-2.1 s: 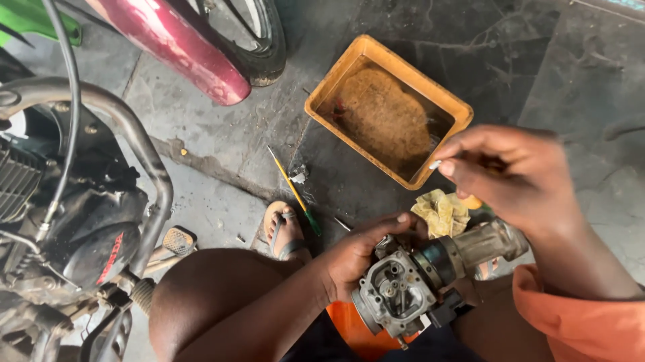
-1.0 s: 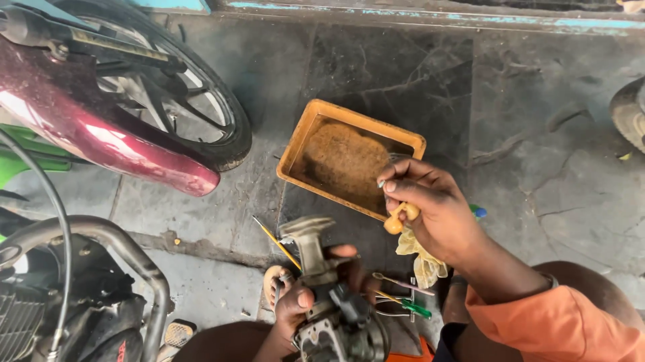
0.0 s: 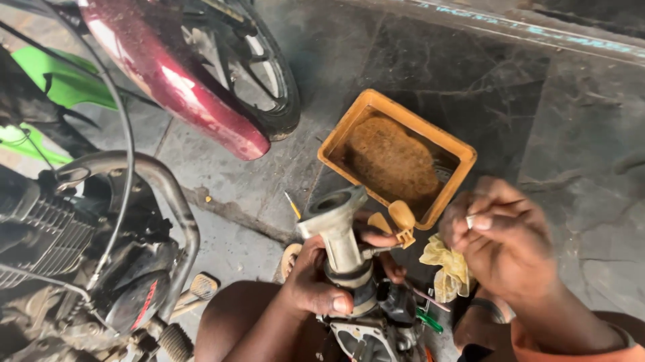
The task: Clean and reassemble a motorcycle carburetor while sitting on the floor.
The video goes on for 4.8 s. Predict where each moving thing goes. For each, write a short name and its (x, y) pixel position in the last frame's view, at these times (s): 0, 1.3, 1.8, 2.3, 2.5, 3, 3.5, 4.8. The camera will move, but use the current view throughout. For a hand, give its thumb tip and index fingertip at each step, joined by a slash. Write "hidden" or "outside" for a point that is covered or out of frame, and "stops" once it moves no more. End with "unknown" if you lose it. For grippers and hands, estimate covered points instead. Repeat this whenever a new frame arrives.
grey metal carburetor with intake pipe: (358, 300) (375, 301) (370, 281) (369, 282) (370, 282) (371, 281) stops
yellow plastic carburetor float: (395, 223) (412, 227) (400, 210) (400, 213) (400, 215) (405, 218) (404, 212) (408, 213)
left hand: (341, 301)/(378, 221) (360, 291)/(401, 241) (354, 268)/(391, 215) (357, 272)/(391, 220) (360, 281)/(392, 224) (369, 295)/(388, 237) (368, 289)/(390, 227) (369, 288)/(389, 232)
right hand: (482, 220)/(480, 222) (434, 237)/(403, 207) (431, 221)/(424, 208) (427, 222)/(417, 207) (430, 222)/(419, 208) (424, 228)/(399, 212) (421, 225)/(403, 210) (430, 219)/(411, 212)

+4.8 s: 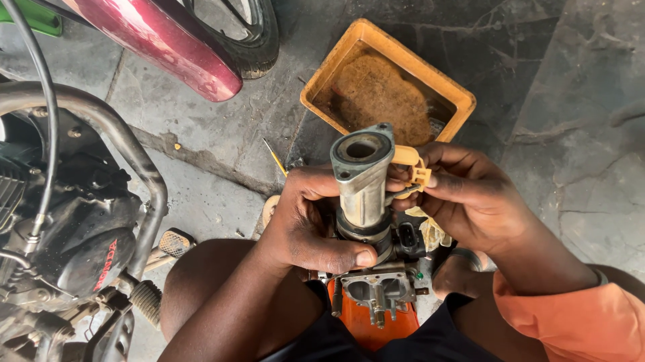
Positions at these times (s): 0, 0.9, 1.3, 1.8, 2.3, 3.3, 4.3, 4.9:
grey metal carburetor with intake pipe: (369, 246) (374, 242) (372, 246) (377, 251) (379, 247) (353, 163) (357, 155) (357, 157)
yellow plastic carburetor float: (411, 170) (415, 169) (416, 172) (423, 186) (423, 181) (448, 169) (399, 167) (395, 168)
left hand: (366, 260)/(389, 194) (368, 259)/(393, 189) (368, 257)/(392, 193) (370, 262)/(400, 203) (370, 256)/(400, 198) (322, 146)/(324, 113) (324, 136)/(336, 121) (321, 138)/(334, 118)
right hand: (434, 176)/(412, 168) (435, 175)/(402, 164) (450, 189)/(431, 134) (415, 230)/(410, 152) (412, 210)/(407, 150) (427, 201)/(454, 134) (374, 202)/(412, 134) (370, 208)/(408, 135)

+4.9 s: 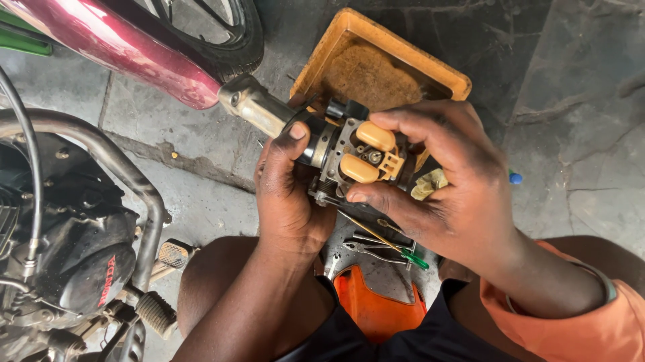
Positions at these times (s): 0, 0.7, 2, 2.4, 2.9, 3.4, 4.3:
grey metal carburetor with intake pipe: (339, 147) (334, 149) (338, 148) (338, 145) (336, 141) (333, 138) (328, 131)
yellow plastic carburetor float: (372, 153) (370, 159) (372, 157) (370, 153) (369, 144) (366, 139) (359, 131)
left hand: (298, 130)/(313, 111) (295, 133)/(302, 100) (296, 131)/(299, 95) (294, 130)/(293, 95) (290, 127)/(292, 97) (285, 123)/(288, 93) (275, 124)/(279, 94)
right hand: (352, 196)/(382, 118) (350, 205)/(377, 124) (358, 201)/(370, 127) (363, 192)/(369, 122) (363, 179)/(368, 114) (362, 175)/(367, 115) (354, 166)/(356, 106)

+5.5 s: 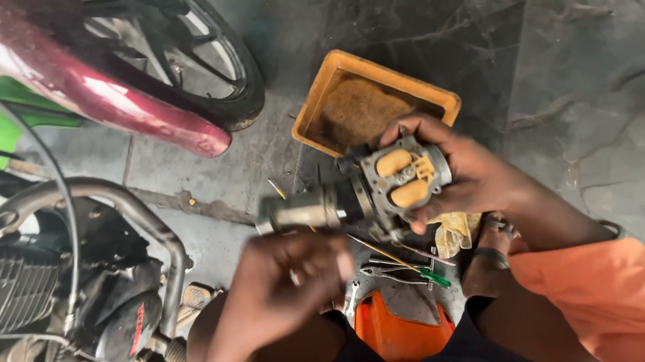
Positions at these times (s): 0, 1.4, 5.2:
grey metal carburetor with intake pipe: (375, 191) (387, 305) (355, 250)
yellow plastic carburetor float: (405, 178) (401, 308) (320, 262)
left hand: (341, 263)/(336, 260) (403, 307)/(415, 214) (298, 231)/(339, 189)
right hand: (412, 229)/(384, 144) (440, 340)/(369, 258) (441, 217)/(443, 215)

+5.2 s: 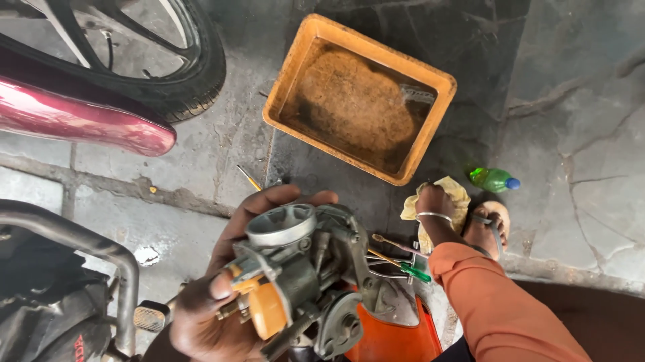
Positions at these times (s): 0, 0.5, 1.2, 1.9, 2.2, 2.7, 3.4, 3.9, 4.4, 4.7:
grey metal carburetor with intake pipe: (307, 282) (325, 259) (321, 255) (339, 265) (325, 291) (308, 308) (298, 297) (299, 298) (309, 286) (312, 287)
yellow plastic carburetor float: (260, 302) (307, 252) (302, 247) (322, 256) (309, 284) (293, 296) (302, 287) (309, 281) (328, 270) (335, 277)
thin metal float hinge pin: hidden hidden hidden (432, 153) (385, 195) (281, 300) (305, 278) (312, 277) (331, 259) (341, 254)
left hand: (221, 275)/(293, 195) (272, 235)/(308, 173) (279, 228)/(309, 175) (295, 241)/(341, 182) (278, 268)/(344, 197) (258, 275)/(341, 207) (269, 272)/(327, 203) (280, 265)/(322, 200) (305, 260)/(327, 194) (312, 267)/(335, 198)
right hand: (423, 193)/(425, 192) (423, 196)/(430, 192) (429, 197)/(431, 190) (444, 155)/(439, 151) (400, 191)/(402, 178) (303, 300)/(304, 292) (304, 276)/(321, 274) (320, 279)/(333, 272) (353, 269)/(339, 251) (361, 263)/(348, 242)

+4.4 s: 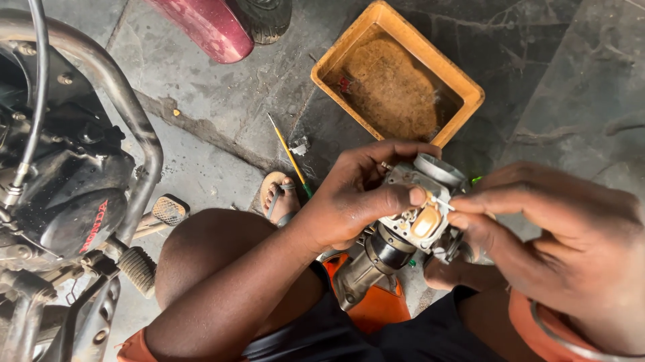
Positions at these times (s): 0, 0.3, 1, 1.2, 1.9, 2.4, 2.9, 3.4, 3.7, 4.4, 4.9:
grey metal carburetor with intake pipe: (399, 227) (403, 229) (401, 236) (399, 233) (400, 224) (398, 224) (395, 158) (420, 126) (418, 136) (420, 99) (424, 110)
yellow plastic carburetor float: (424, 217) (431, 225) (422, 224) (419, 216) (417, 211) (419, 212) (423, 185) (444, 155) (450, 172) (463, 129) (459, 140)
left hand: (420, 198)/(435, 154) (428, 205)/(442, 160) (413, 194)/(434, 170) (409, 187)/(429, 166) (417, 171)/(419, 154) (427, 182)/(415, 161) (421, 157)/(396, 125) (430, 122)/(395, 77) (449, 152)/(426, 86) (453, 122)/(399, 70) (459, 125)/(407, 78)
right hand: (461, 218)/(459, 197) (460, 218)/(459, 195) (458, 217)/(445, 195) (453, 205)/(445, 187) (448, 215)/(438, 179) (426, 248)/(431, 170) (389, 219)/(427, 133) (380, 210)/(397, 138) (384, 215)/(396, 185) (447, 156)/(434, 162) (462, 147)/(406, 176)

